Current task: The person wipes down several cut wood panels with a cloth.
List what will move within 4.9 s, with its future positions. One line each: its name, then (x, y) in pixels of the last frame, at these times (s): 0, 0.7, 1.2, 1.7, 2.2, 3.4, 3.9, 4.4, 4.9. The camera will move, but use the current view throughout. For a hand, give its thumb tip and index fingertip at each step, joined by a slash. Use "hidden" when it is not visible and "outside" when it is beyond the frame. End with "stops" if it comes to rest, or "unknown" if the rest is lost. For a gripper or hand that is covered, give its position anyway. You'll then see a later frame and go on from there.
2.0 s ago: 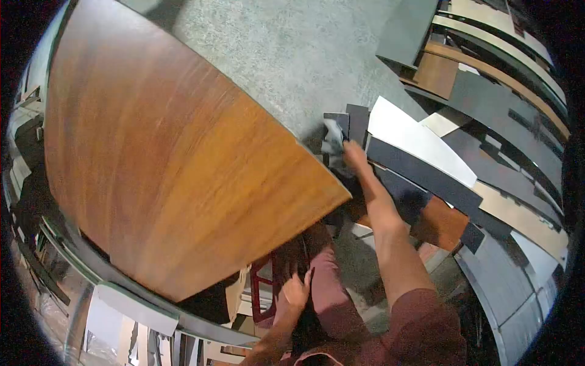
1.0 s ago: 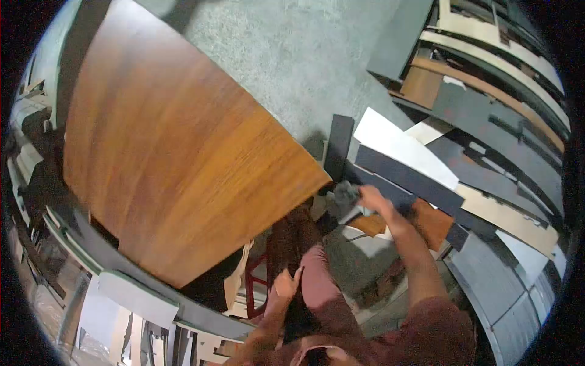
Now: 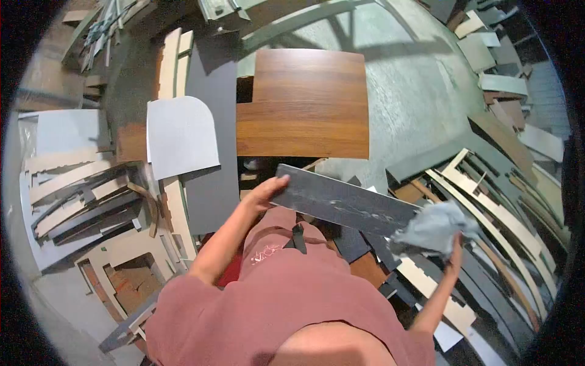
light blue-grey cloth: (435, 229) (207, 137) (312, 105) (301, 68) (336, 88) (336, 89) (337, 66) (306, 76) (271, 155)
dark marbled plank with blue lines: (352, 205) (259, 133) (245, 141) (266, 115) (272, 107) (296, 115) (256, 61) (240, 91) (240, 127)
left hand: (286, 174)/(296, 181) (181, 154)/(199, 158) (187, 147)/(202, 149) (223, 111)/(219, 112) (242, 76)/(228, 81) (340, 68)/(336, 46) (259, 15)/(250, 21) (216, 66)/(208, 67) (174, 167)/(186, 159)
right hand: (458, 233)/(449, 231) (221, 183)/(205, 153) (307, 122)/(311, 106) (295, 100)/(297, 76) (348, 103)/(347, 89) (349, 93)/(342, 87) (334, 73)/(335, 70) (310, 95)/(313, 85) (287, 156)/(284, 155)

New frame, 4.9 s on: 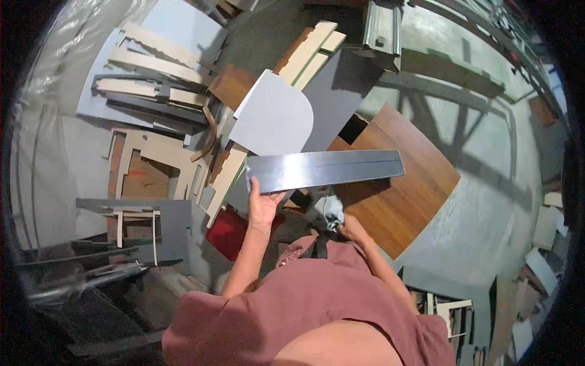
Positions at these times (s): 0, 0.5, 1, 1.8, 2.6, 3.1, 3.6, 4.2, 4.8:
light blue-grey cloth: (329, 211) (367, 214) (358, 278) (314, 291) (373, 266) (368, 255) (367, 248) (375, 244) (405, 356)
dark marbled plank with blue lines: (325, 168) (268, 111) (281, 101) stops
dark grey notched panel with narrow tail: (370, 262) (370, 262) (370, 262) (370, 262) (370, 262) (361, 258) (360, 253) (369, 259) (404, 328)
left hand: (253, 178)/(266, 171) (228, 161)/(242, 151) (241, 148)/(263, 144) (339, 244)/(333, 247) (319, 249)/(317, 240) (318, 247)/(318, 239) (308, 247)/(312, 240) (314, 251)/(309, 243) (351, 284)/(367, 270)
right hand: (339, 223)/(338, 219) (372, 231)/(375, 229) (351, 295)/(352, 296) (307, 295)/(308, 296) (367, 269)/(367, 271) (362, 258)/(364, 266) (360, 251)/(363, 261) (369, 247)/(371, 252) (405, 362)/(405, 363)

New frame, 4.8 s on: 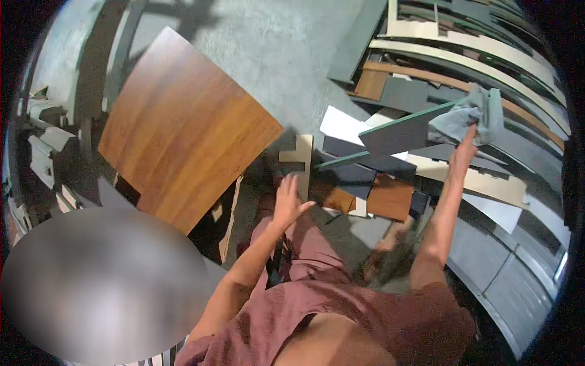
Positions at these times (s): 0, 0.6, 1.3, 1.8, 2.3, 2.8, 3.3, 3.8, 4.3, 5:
light blue-grey cloth: (462, 119) (473, 139) (429, 82) (315, 205) (224, 221) (194, 240) (258, 213) hidden hidden hidden
dark grey notched panel with narrow tail: (407, 135) (412, 158) (321, 176) (315, 106) outside (96, 238) (143, 281) (143, 354) (125, 246) (131, 230)
left hand: (312, 201)/(293, 176) (317, 254)/(309, 237) (245, 307)/(237, 295) (253, 293)/(242, 274) (263, 274)/(222, 209) (102, 320)/(100, 296) (135, 330)/(131, 313) outside (122, 284)/(123, 279) (125, 255)/(124, 260)
right hand: (472, 125)/(473, 121) (470, 154)/(470, 149) (422, 105)/(423, 104) (342, 172)/(305, 167) (278, 233)/(254, 213) (235, 273)/(223, 246) (296, 231)/(282, 220) (338, 211)/(327, 200) (305, 231)/(301, 219) (292, 241)/(295, 231)

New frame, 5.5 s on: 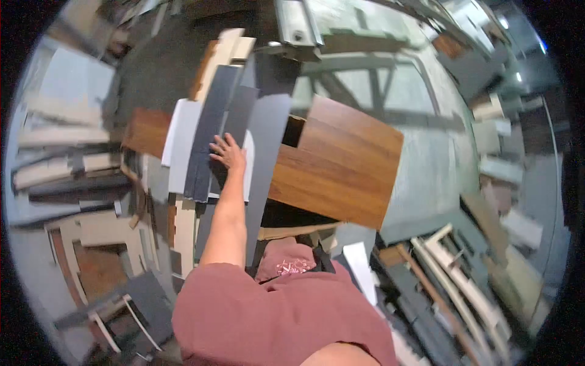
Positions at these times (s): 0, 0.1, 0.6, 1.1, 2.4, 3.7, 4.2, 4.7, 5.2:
light blue-grey cloth: hidden hidden (316, 320) (292, 324) (363, 306) (452, 317) (445, 286) (474, 274) (420, 266)
plain dark rectangular plank: (358, 292) (358, 292) (358, 292) (358, 292) (361, 287) (423, 300) (438, 242) (416, 250) (359, 207)
left hand: (244, 150)/(227, 134) (249, 151)/(232, 134) (297, 230)/(296, 217) (348, 249)/(348, 242) (331, 259)/(327, 257) (443, 305)/(441, 295) (480, 284)/(478, 264) (469, 272)/(472, 249) (371, 231)/(373, 198)
right hand: (364, 295)/(361, 293) (356, 309)/(353, 307) (315, 323)/(312, 324) (295, 330)/(296, 329) (365, 313)/(368, 318) (455, 320)/(470, 311) (432, 294)/(444, 287) (455, 286)/(470, 281) (422, 271)/(424, 266)

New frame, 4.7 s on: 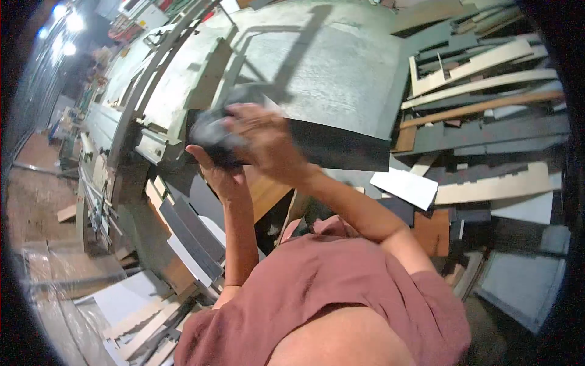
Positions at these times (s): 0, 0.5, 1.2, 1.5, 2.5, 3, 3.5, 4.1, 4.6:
light blue-grey cloth: (224, 124) (361, 132) (254, 200) (272, 181) (216, 188) (138, 186) (247, 194) hidden hidden
plain dark rectangular plank: (302, 143) (249, 177) (237, 171) (259, 123) (188, 197) (219, 201) (228, 215) (234, 248) (201, 248)
left hand: (187, 152)/(201, 128) (156, 217)/(164, 200) (196, 233)/(200, 216) (204, 222)/(196, 224) (181, 217)/(192, 193) (207, 207)/(221, 192) (200, 229)/(207, 214) (222, 265)/(228, 256) (202, 257)/(209, 245)
right hand: (250, 146)/(245, 122) (366, 132)/(365, 126) (243, 172)/(240, 183) (256, 164)/(260, 171) (238, 201)/(232, 189) (158, 196)/(149, 188) (260, 194)/(255, 188) (365, 188)/(371, 188) (341, 190)/(348, 189)

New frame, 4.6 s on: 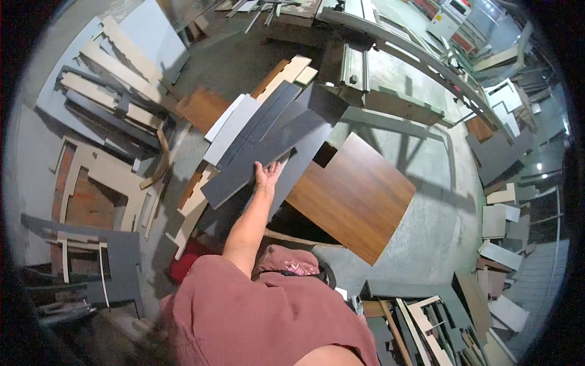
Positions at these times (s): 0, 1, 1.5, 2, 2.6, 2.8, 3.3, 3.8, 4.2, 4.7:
light blue-grey cloth: hidden hidden (319, 320) (279, 326) (309, 355) (319, 347) (342, 333) (390, 326) (447, 300) (436, 221)
plain dark rectangular plank: (261, 156) (261, 128) stops
white rectangular panel: (358, 315) (358, 315) (358, 315) (358, 315) (358, 315) (375, 337) (386, 332) (401, 344) (394, 302) (388, 221)
left hand: (254, 162)/(266, 164) (259, 135)/(273, 136) (312, 205)/(316, 213) (324, 230)/(322, 237) (324, 263)/(316, 266) (320, 261)/(311, 261) (325, 267)/(317, 264) (372, 319)/(389, 312) (410, 297)/(406, 292) (406, 239)/(396, 237)
right hand: (361, 303)/(358, 304) (344, 304)/(339, 307) (317, 323)/(317, 322) (276, 330)/(272, 327) (310, 357)/(313, 361) (325, 348)/(324, 351) (350, 335)/(347, 340) (390, 341)/(395, 333) (441, 312)/(449, 307) (422, 248)/(430, 236)

